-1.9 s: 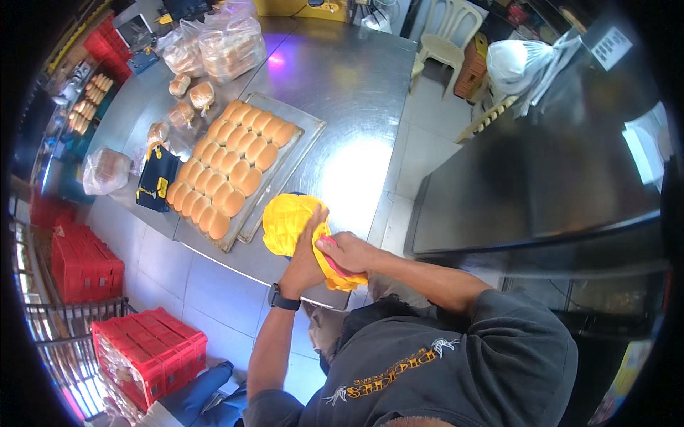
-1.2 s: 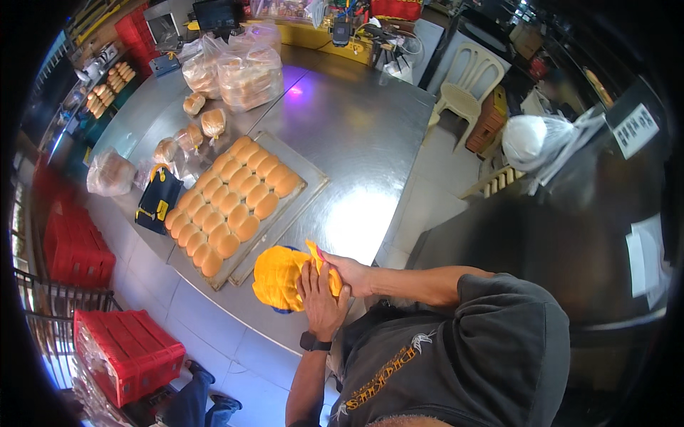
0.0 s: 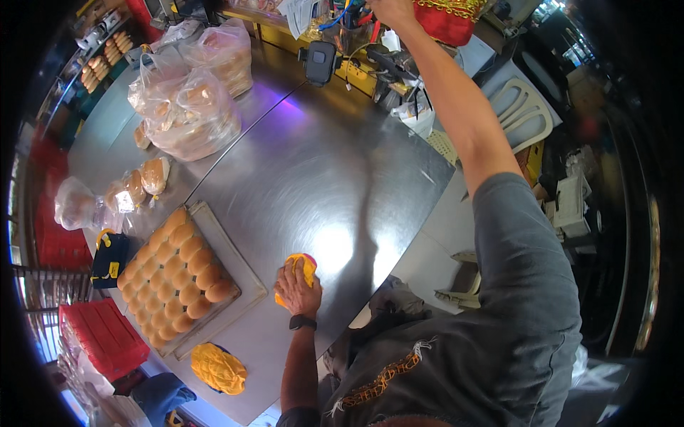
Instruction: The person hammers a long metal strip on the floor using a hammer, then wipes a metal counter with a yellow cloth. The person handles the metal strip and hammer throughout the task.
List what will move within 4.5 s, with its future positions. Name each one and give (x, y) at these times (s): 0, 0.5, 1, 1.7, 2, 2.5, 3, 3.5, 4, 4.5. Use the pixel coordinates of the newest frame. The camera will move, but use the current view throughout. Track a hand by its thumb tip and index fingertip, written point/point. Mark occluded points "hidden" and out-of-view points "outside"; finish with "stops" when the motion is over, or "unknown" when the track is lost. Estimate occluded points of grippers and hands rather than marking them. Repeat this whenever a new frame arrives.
yellow cloth with pink patch: (299, 275) (294, 279) (294, 281) (292, 281) (294, 280) (294, 275) (295, 274) (286, 292) stops
yellow pencil: hidden hidden (401, 11) (380, 14) (394, 2) (348, 147) (344, 169) (319, 200) (293, 233) (205, 413)
red-handled pliers: hidden (363, 29) (363, 29) (366, 29) (379, 20) (338, 180) (325, 235) (325, 235) hidden hidden
left hand: (312, 279)/(299, 262) (313, 276)/(299, 258) (307, 281)/(297, 266) (306, 278)/(296, 266) (309, 279)/(299, 266) (313, 272)/(300, 263) (323, 277)/(298, 259) (282, 398)/(267, 398) (308, 413)/(302, 413) outside
right hand: outside outside outside (371, 24)/(376, 22) (378, 8)/(381, 9) (337, 153)/(340, 154) (341, 183)/(338, 175) (302, 250)/(308, 224) (288, 248)/(292, 229) (208, 414)/(208, 414)

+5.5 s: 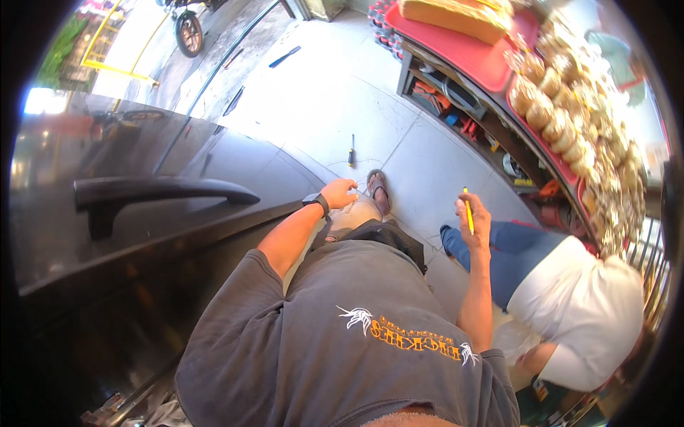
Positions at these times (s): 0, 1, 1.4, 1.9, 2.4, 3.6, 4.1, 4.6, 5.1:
yellow pencil: (468, 211) (345, 21) (349, 32) hidden hidden outside outside outside outside
left hand: (355, 197)/(354, 187) (288, 124)/(285, 130) (233, 61)/(228, 62) outside outside outside outside outside outside
right hand: (461, 205)/(463, 201) (330, 20)/(330, 28) (340, 35)/(343, 35) (309, 19)/(316, 22) (280, 3)/(284, 5) outside outside outside outside

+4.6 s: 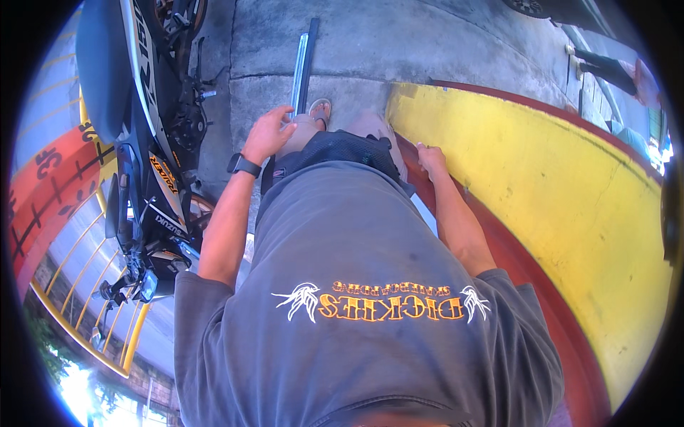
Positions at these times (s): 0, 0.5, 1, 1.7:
yellow pencil: (423, 105) (441, 46) outside outside
left hand: (294, 126)/(291, 109) (263, 142)/(256, 137) (308, 110)/(303, 111) (377, 71)/(375, 75)
right hand: (418, 144)/(421, 156) (425, 38)/(425, 47) (446, 0)/outside outside

